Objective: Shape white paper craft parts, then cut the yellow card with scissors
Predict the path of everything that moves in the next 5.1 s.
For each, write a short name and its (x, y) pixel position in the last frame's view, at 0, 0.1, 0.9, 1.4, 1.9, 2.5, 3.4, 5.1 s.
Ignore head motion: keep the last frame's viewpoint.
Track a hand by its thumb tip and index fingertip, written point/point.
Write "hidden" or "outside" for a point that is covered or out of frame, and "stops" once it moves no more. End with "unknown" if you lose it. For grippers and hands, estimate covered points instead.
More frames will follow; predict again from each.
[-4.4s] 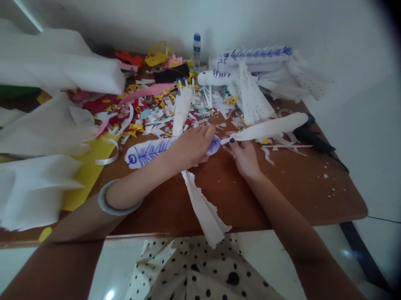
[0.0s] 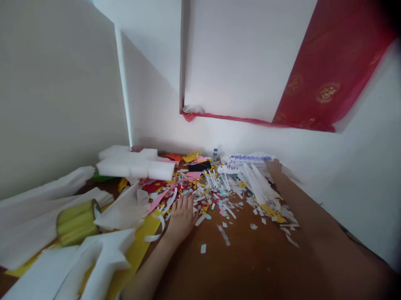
white paper bird with blue feather pattern: (251, 158) (250, 159) (259, 162) stops
yellow card sheet: (138, 246) (138, 246) (138, 246) (144, 242) (149, 239) (150, 206) (175, 229) (270, 186)
crumpled white tissue paper: (125, 210) (125, 210) (125, 210) (125, 210) (125, 210) (125, 210) (125, 210) (160, 184)
left hand: (194, 209)/(195, 195) (194, 209)/(195, 196) (178, 215)/(174, 210) (166, 226)/(156, 220) (168, 224)/(156, 216) (150, 216)/(146, 210) (184, 201)/(182, 187) (172, 197)/(173, 183)
right hand: (264, 156)/(267, 154) (258, 168)/(259, 163) (251, 220)/(245, 215) (249, 222)/(244, 220) (249, 222)/(244, 221) (250, 220)/(245, 219) (240, 233)/(231, 227) (291, 202)/(292, 209)

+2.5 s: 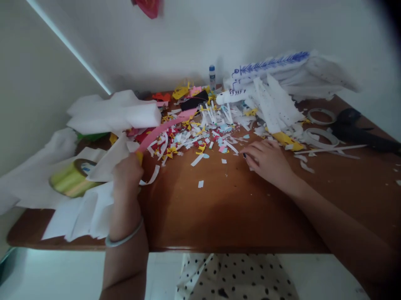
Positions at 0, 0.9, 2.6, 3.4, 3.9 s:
yellow card sheet: (139, 157) (164, 174) (285, 107) (247, 133) (249, 152)
crumpled white tissue paper: (113, 158) (113, 158) (128, 134) (136, 141) (146, 147)
left hand: (137, 167)/(134, 161) (165, 148)/(158, 132) (148, 146)/(143, 130) (155, 143)/(156, 129) (210, 214)/(215, 186)
right hand: (248, 155)/(242, 154) (233, 169)/(224, 165) (315, 124)/(313, 133) (286, 143)/(280, 140) (283, 150)/(276, 152)

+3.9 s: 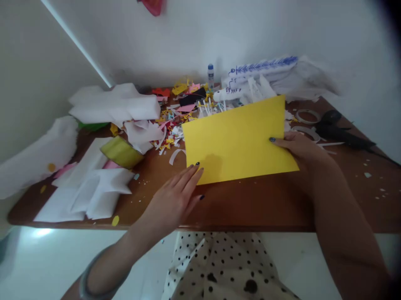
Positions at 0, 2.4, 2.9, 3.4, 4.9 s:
yellow card sheet: (238, 143) (261, 109) (261, 95) (221, 125) (221, 171)
left hand: (200, 193)/(205, 170) (137, 138)/(116, 114) (191, 134)/(181, 118) (180, 135)/(175, 128) (182, 143)/(183, 138)
right hand: (268, 143)/(263, 145) (289, 124)/(289, 133) (285, 123)/(282, 122) (253, 140)/(254, 137) (257, 149)/(253, 145)

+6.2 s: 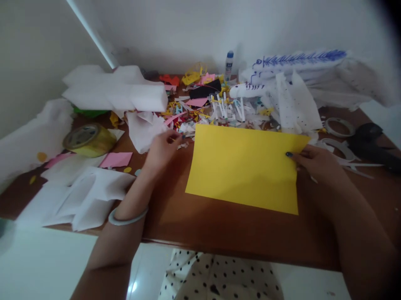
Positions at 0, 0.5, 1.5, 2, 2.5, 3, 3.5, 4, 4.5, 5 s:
yellow card sheet: (244, 167) (235, 173) (230, 180) (236, 187) stops
crumpled white tissue paper: (145, 130) (145, 130) (145, 130) (145, 130) (145, 130) (143, 126) (137, 127) (135, 136) stops
left hand: (180, 138)/(180, 141) (179, 135)/(180, 127) (190, 149)/(187, 150) (190, 144)/(184, 126) (211, 170)/(220, 152) (146, 138)/(151, 134) (124, 140)/(133, 138) (152, 142)/(159, 141) (158, 141)/(155, 137) (159, 134)/(157, 126)
right hand: (289, 155)/(287, 152) (276, 159)/(274, 156) (286, 155)/(283, 155) (282, 153)/(279, 150) (247, 167)/(237, 156) (190, 133)/(184, 131) (188, 129)/(184, 130) (180, 134)/(180, 136) (181, 132)/(177, 132) (200, 95)/(201, 97)

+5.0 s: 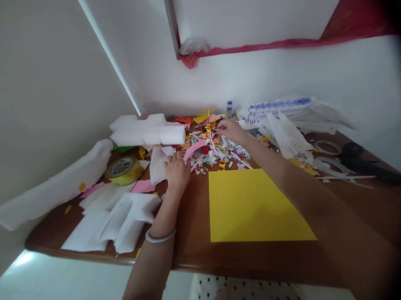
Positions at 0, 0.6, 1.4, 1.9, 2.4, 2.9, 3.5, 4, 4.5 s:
red-handled scissors: hidden (193, 152) (228, 129) (209, 135) (215, 141) (274, 154) (270, 159) (262, 176) (263, 177)
crumpled white tissue paper: (160, 163) (160, 163) (160, 163) (160, 163) (160, 163) (160, 163) (163, 159) (168, 162) (168, 162)
left hand: (187, 160)/(184, 154) (189, 156)/(188, 155) (204, 163)/(205, 155) (204, 158)/(203, 158) (187, 155)/(185, 154) (203, 173)/(201, 172) (187, 160)/(187, 152) (203, 166)/(201, 159) (202, 162)/(197, 156)
right hand: (216, 131)/(217, 132) (202, 154)/(202, 153) (240, 136)/(243, 136) (220, 144)/(224, 145) (227, 151)/(231, 152) (287, 165)/(291, 165) (286, 168)/(288, 169) (274, 179)/(274, 181) (279, 176)/(276, 179)

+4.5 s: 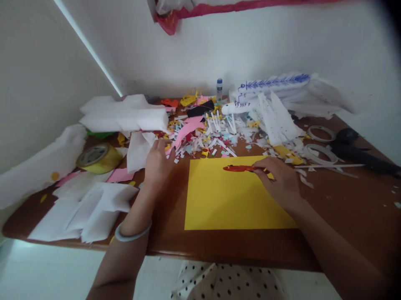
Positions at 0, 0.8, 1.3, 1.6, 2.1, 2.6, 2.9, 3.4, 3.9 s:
red-handled scissors: (241, 168) (238, 171) (226, 171) (226, 168) (239, 172) (250, 182) (241, 189) (238, 193) (239, 192)
left hand: (177, 151)/(173, 144) (193, 157)/(199, 156) (219, 179)/(215, 181) (219, 180)/(215, 184) (219, 180)/(221, 187) (215, 179)/(220, 175) (225, 187)/(226, 180) (223, 188)/(226, 184) (221, 183)/(221, 180)
right hand: (256, 168)/(253, 170) (257, 171)/(252, 173) (242, 182)/(238, 185) (234, 183)/(228, 173) (235, 177)/(233, 179) (242, 182)/(236, 190) (235, 194)/(225, 201) (231, 198)/(227, 206) (232, 196)/(225, 201)

